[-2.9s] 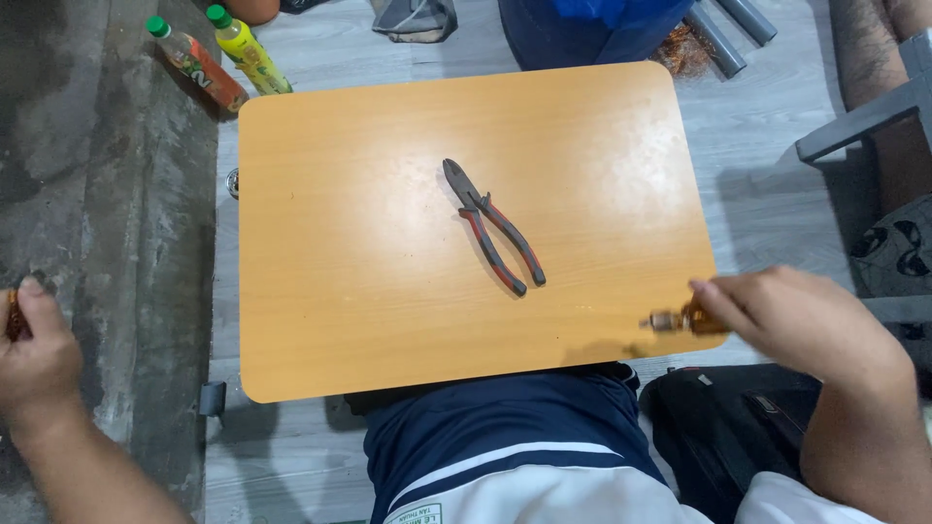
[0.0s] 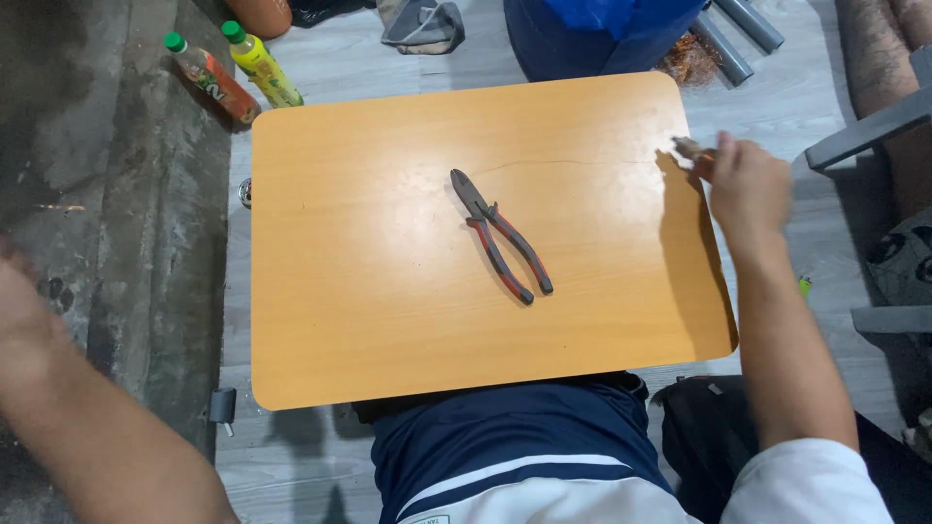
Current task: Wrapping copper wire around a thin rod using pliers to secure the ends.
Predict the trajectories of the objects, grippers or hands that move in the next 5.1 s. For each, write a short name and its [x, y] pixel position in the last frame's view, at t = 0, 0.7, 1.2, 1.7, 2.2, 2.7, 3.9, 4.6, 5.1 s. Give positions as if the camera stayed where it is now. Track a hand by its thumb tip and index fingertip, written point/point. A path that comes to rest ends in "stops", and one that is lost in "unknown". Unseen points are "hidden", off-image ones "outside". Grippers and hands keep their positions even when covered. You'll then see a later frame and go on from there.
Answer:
thin rod wrapped in copper wire: hidden [428, 264] [464, 279] [458, 277] [434, 276] [427, 258] [464, 272] [388, 235] [313, 13]
copper-wound motor armature: [708, 160] [627, 137] [640, 142] stops
thin copper wire strand: [561, 163] [550, 148] [369, 240] [388, 205] [520, 136] [528, 153] [570, 178] [545, 145] [483, 174]
left hand: outside/[17, 216] [414, 129]/[428, 172] [434, 148]/[452, 180] [424, 151]/[439, 182] [412, 150]/[429, 176] [405, 147]/[426, 151] [518, 235]/[513, 223] [459, 150]/[453, 143] [340, 15]/[315, 6]
right hand: [727, 135]/[714, 164] [627, 109]/[653, 102] [422, 272]/[382, 275] [398, 362]/[366, 347] [626, 141]/[583, 139] [644, 165]/[614, 181] [688, 134]/[665, 104] [645, 171]/[609, 165] [545, 248]/[506, 246]

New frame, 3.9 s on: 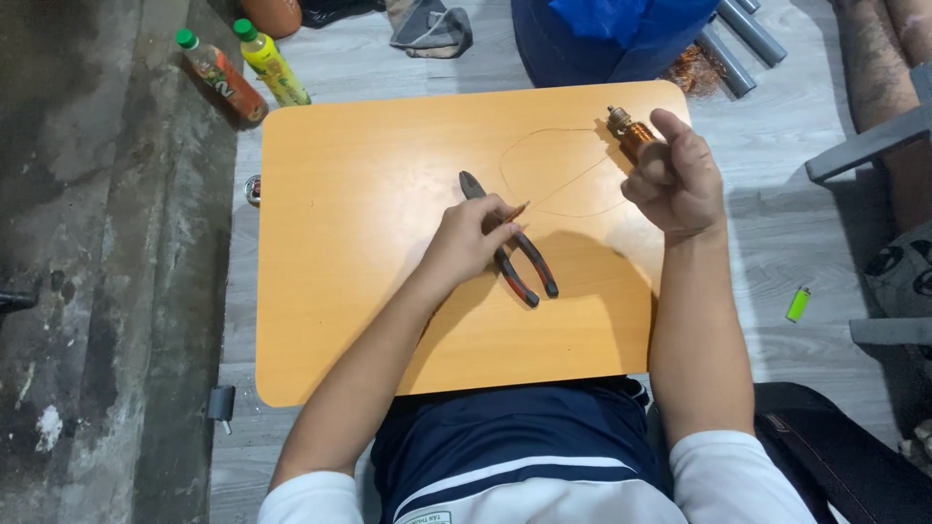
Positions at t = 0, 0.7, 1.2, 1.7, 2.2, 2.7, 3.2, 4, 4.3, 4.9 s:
thin rod wrapped in copper wire: [463, 269] [388, 230] [324, 4] [500, 98] [499, 222] [495, 224] [506, 236] [448, 218] [413, 171] [369, 210]
thin copper wire strand: [571, 178] [547, 144] [487, 170] [506, 158] [512, 153] [511, 153] [520, 149] [503, 145] [492, 178] [456, 182]
left hand: [518, 233]/[514, 222] [462, 148]/[455, 140] [350, 7]/outside [336, 87]/[334, 96] [405, 160]/[401, 163] [419, 165]/[411, 160] [430, 174]/[432, 177] [362, 134]/[369, 136] [307, 129]/[316, 121] [309, 138]/[321, 145]
right hand: [688, 137]/[666, 107] [645, 173]/[610, 166] [545, 246]/[507, 243] [531, 195]/[501, 200] [573, 147]/[545, 143] [574, 144]/[547, 136] [577, 134]/[556, 117] [593, 138]/[562, 134] [590, 209]/[546, 191] [531, 196]/[506, 194]

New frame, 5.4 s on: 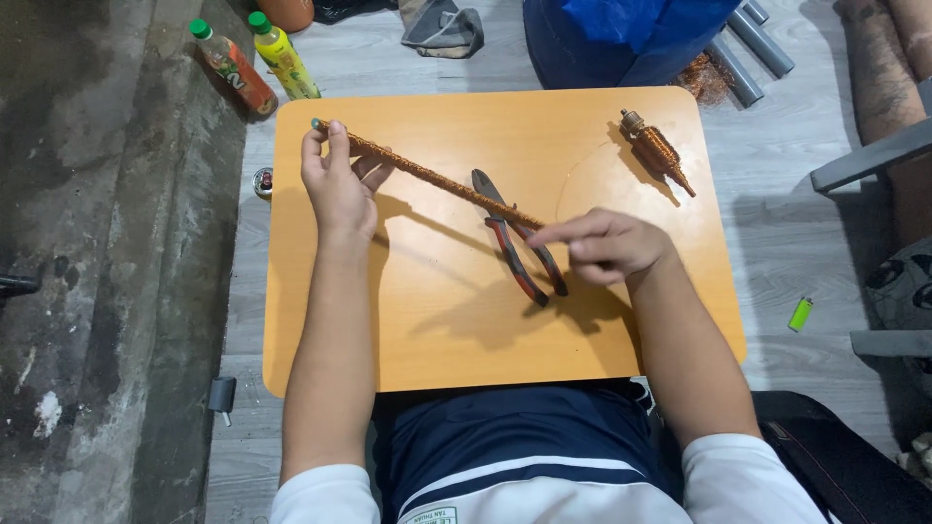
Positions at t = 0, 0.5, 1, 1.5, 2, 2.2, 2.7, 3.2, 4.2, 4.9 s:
thin rod wrapped in copper wire: [434, 179] [406, 176] [421, 137] [390, 162] [412, 238] [382, 165] [415, 224] [428, 155] [436, 217] [455, 192]
thin copper wire strand: [562, 196] [554, 178] [504, 207] [539, 195] [546, 198] [542, 192] [554, 191] [554, 193] [567, 206] [589, 211]
left hand: [329, 123]/[334, 128] [316, 128]/[323, 141] [288, 123]/[290, 129] [306, 118]/[308, 121] [340, 122]/[346, 132] [293, 119]/[294, 124] [337, 119]/[339, 127] [294, 125]/[292, 138] [355, 128]/[354, 138] [452, 165]/[445, 135]
right hand: [578, 245]/[535, 238] [520, 227]/[510, 246] [555, 235]/[514, 218] [582, 186]/[560, 190] [525, 216]/[526, 238] [576, 187]/[558, 192] [530, 216]/[530, 232] [530, 245]/[497, 242] [495, 279]/[472, 221] [517, 223]/[499, 208]

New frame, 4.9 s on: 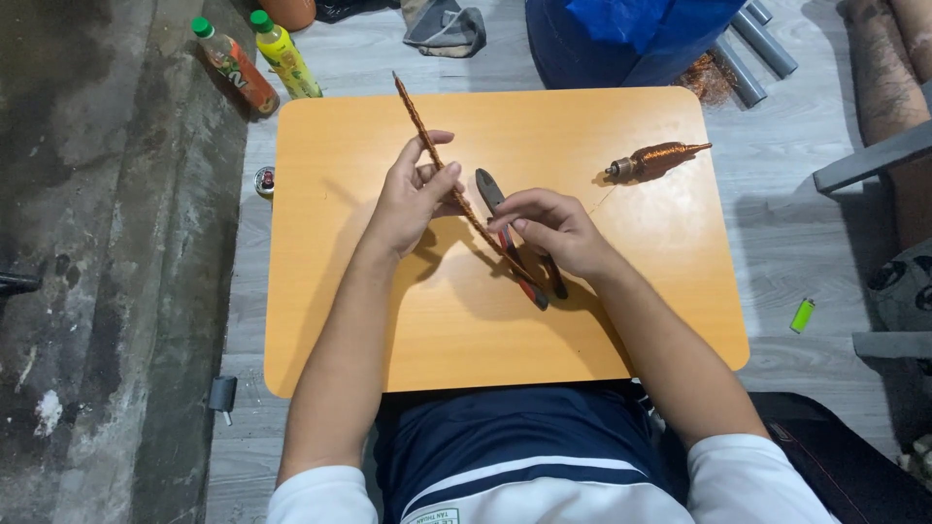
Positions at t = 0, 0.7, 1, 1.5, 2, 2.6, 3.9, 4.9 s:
thin rod wrapped in copper wire: [456, 192] [428, 211] [427, 206] [445, 205] [443, 217] [466, 225] stops
thin copper wire strand: [590, 211] [572, 221] [570, 217] [578, 206] [571, 211] [573, 208] [516, 187] [506, 196]
left hand: [453, 165]/[445, 135] [386, 137]/[415, 119] [424, 141]/[419, 124] [431, 152]/[440, 136] [452, 154]/[449, 148] [494, 186]/[486, 154] [477, 185]/[490, 176] [486, 208]/[491, 195]
right hand: [517, 223]/[500, 208] [505, 256]/[477, 244] [507, 249]/[480, 228] [502, 219]/[501, 204] [489, 238]/[480, 217] [488, 227]/[488, 189] [510, 206]/[510, 180] [510, 210]/[511, 197]

